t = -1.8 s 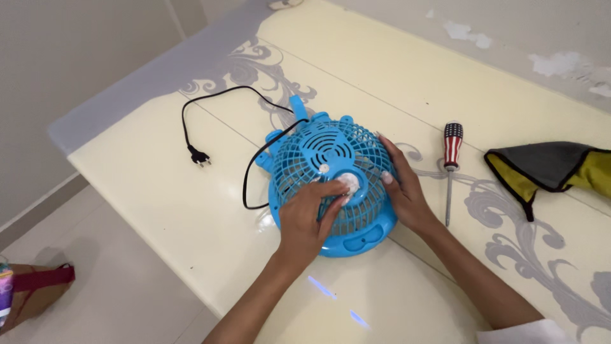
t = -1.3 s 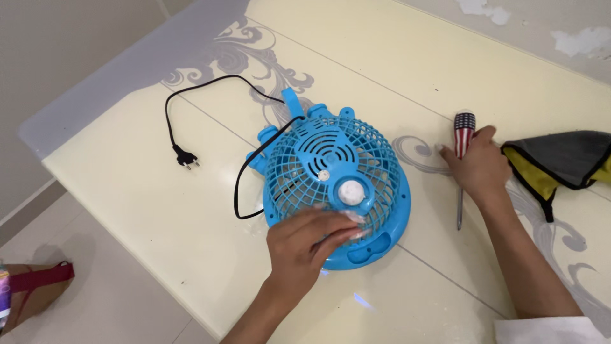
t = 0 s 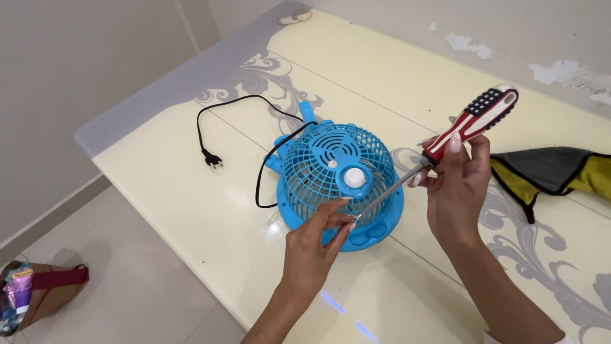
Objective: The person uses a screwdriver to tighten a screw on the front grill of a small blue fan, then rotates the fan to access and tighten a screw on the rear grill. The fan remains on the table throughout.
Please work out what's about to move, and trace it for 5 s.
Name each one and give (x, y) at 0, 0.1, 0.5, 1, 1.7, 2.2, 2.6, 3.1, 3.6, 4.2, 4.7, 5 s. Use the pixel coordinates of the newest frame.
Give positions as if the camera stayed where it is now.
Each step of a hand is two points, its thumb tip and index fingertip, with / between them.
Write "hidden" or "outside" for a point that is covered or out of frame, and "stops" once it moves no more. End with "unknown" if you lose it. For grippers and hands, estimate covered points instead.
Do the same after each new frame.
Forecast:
screwdriver with stars-and-stripes handle: (439, 153) (439, 153) (443, 153) (444, 152) (434, 166) (414, 179) (398, 189) (390, 215) (401, 206) (387, 207) (385, 212) (388, 206)
left hand: (351, 226)/(343, 198) (352, 227)/(343, 199) (350, 225)/(340, 197) (350, 226)/(341, 201) (354, 242)/(350, 222) (354, 250)/(350, 227) (353, 249)/(350, 228) (348, 236)/(350, 228) (384, 247)/(374, 214) (372, 234)/(367, 225) stops
right hand: (456, 139)/(453, 127) (456, 139)/(453, 128) (462, 142)/(461, 128) (461, 141)/(461, 127) (434, 160)/(450, 149) (408, 179)/(429, 163) (390, 199)/(404, 179) (376, 231)/(385, 218) (374, 212)/(396, 202) (379, 228)/(381, 198) (382, 235)/(384, 182) (388, 223)/(390, 188)

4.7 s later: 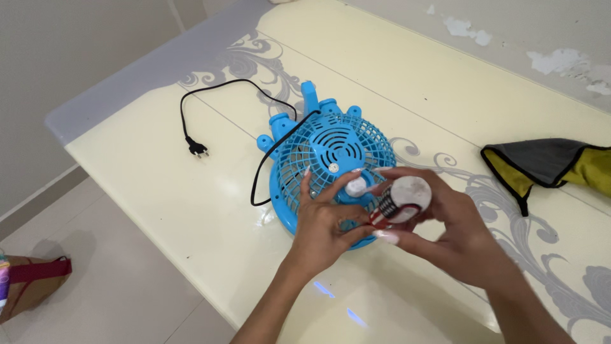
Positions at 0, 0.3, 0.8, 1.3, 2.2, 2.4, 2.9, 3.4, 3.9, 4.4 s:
small blue fan: (332, 179) (334, 179) (336, 177) (336, 178) (340, 177) (333, 161) (303, 161) (302, 167) stops
screwdriver with stars-and-stripes handle: (390, 210) (392, 204) (395, 216) (397, 214) (392, 205) (390, 191) (361, 157) (380, 171) (374, 179) (371, 173)
left hand: (373, 231)/(370, 223) (376, 231)/(372, 220) (372, 235)/(370, 227) (374, 236)/(368, 223) (348, 262)/(375, 192) (346, 236)/(370, 167) (338, 224)/(339, 162) (339, 220)/(340, 177) (359, 202)/(357, 190) (367, 209)/(353, 180)
right hand: (386, 235)/(389, 178) (392, 222)/(395, 184) (392, 239)/(391, 178) (370, 225)/(405, 199) (388, 225)/(396, 195) (386, 209)/(395, 177) (348, 174)/(356, 148) (347, 185)/(377, 183) (343, 195)/(374, 176) (360, 192)/(368, 162)

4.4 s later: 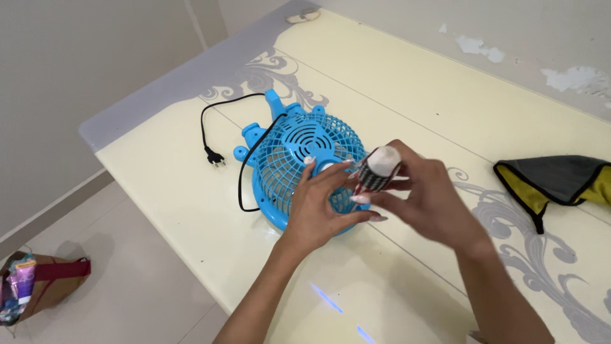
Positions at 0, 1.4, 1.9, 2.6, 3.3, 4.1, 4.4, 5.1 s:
screwdriver with stars-and-stripes handle: (370, 179) (369, 179) (375, 182) (367, 182) (372, 191) (365, 181) (366, 188) (364, 178)
left hand: (368, 214)/(355, 186) (367, 209)/(356, 170) (359, 207)/(360, 191) (359, 211)/(356, 193) (359, 220)/(356, 200) (362, 212)/(354, 193) (358, 216)/(358, 199) (357, 206)/(349, 187)
right hand: (360, 196)/(368, 169) (361, 200)/(355, 162) (354, 200)/(373, 164) (354, 203)/(376, 168) (352, 207)/(390, 185) (353, 197)/(384, 169) (364, 210)/(362, 163) (368, 202)/(372, 150)

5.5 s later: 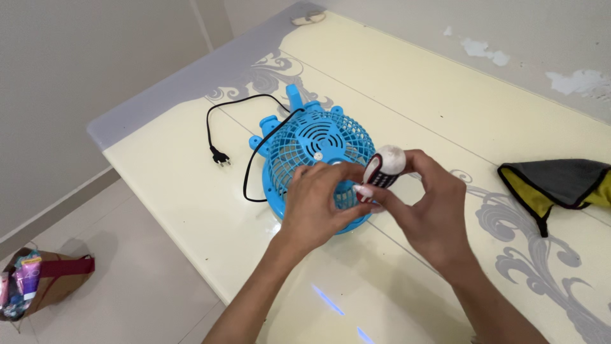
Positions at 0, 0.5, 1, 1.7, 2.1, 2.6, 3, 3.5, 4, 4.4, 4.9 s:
small blue fan: (319, 170) (319, 170) (324, 167) (336, 163) (339, 164) (335, 163) (337, 163) (335, 172) (312, 197) stops
screwdriver with stars-and-stripes handle: (375, 176) (382, 181) (381, 185) (369, 188) (375, 186) (380, 184) (389, 182) (392, 187) (398, 202) (401, 195) (407, 202)
left hand: (369, 207)/(360, 181) (374, 208)/(369, 186) (365, 211)/(360, 191) (359, 211)/(357, 191) (325, 192)/(336, 157) (346, 180)/(347, 140) (355, 175)/(351, 154) (356, 123)/(344, 105) (327, 157)/(308, 136) (347, 196)/(338, 145) (349, 191)/(334, 145)
right hand: (367, 190)/(384, 165) (371, 197)/(372, 152) (357, 200)/(373, 168) (352, 204)/(377, 176) (365, 195)/(370, 169) (374, 194)/(374, 166) (384, 196)/(381, 170) (389, 201)/(383, 173) (399, 222)/(384, 194) (405, 211)/(397, 178) (386, 194)/(422, 185)

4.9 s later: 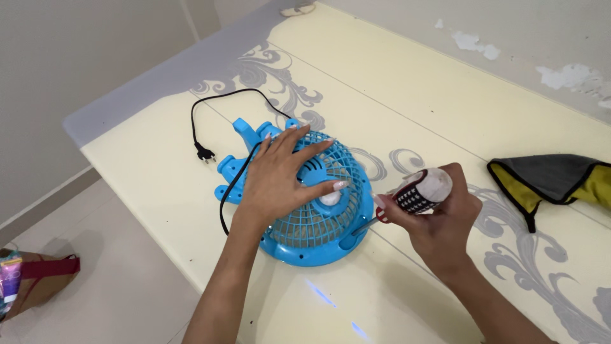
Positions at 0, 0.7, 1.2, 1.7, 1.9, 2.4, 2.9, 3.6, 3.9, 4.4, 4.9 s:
small blue fan: (307, 197) (308, 192) (306, 191) (306, 190) (306, 189) (304, 189) (298, 183) (294, 182) (292, 181) (295, 185) (296, 185)
screwdriver with stars-and-stripes handle: (401, 203) (400, 188) (388, 193) (384, 194) (384, 194) (396, 211) (366, 185) (363, 177) (356, 182) (359, 183) (358, 196)
left hand: (343, 191)/(327, 144) (364, 240)/(362, 212) (369, 221)/(360, 211) (343, 228)/(361, 191) (342, 226)/(360, 191) (341, 224)/(353, 199) (335, 215)/(345, 185) (344, 228)/(344, 190) (347, 215)/(342, 199) (324, 226)/(340, 194) (326, 224)/(341, 181)
right hand: (380, 195)/(416, 186) (376, 180)/(412, 170) (394, 209)/(382, 171) (380, 214)/(379, 191) (377, 209)/(386, 189) (385, 227)/(373, 185) (356, 205)/(355, 189) (347, 195)/(358, 179) (337, 203)/(354, 184) (361, 200)/(355, 178) (351, 213)/(350, 185)

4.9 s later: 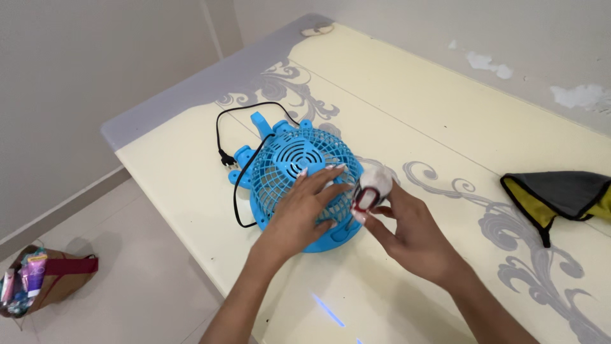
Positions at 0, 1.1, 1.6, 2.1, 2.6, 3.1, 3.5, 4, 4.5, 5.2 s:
screwdriver with stars-and-stripes handle: (366, 199) (384, 189) (408, 166) (391, 177) (390, 181) (380, 187) (382, 194) (371, 187) (371, 187) (384, 181)
left hand: (334, 226)/(350, 185) (339, 214)/(333, 162) (344, 213)/(339, 168) (346, 213)/(341, 170) (345, 212)/(340, 170) (346, 214)/(346, 176) (363, 218)/(352, 206) (355, 221)/(352, 208) (333, 224)/(340, 213) (332, 215)/(328, 161)
right hand: (359, 215)/(358, 188) (376, 203)/(369, 189) (397, 178)/(399, 157) (378, 186)/(384, 175) (376, 193)/(378, 182) (358, 197)/(376, 189) (354, 196)/(377, 195) (362, 203)/(359, 179) (361, 202)/(364, 176) (372, 191)/(376, 172)

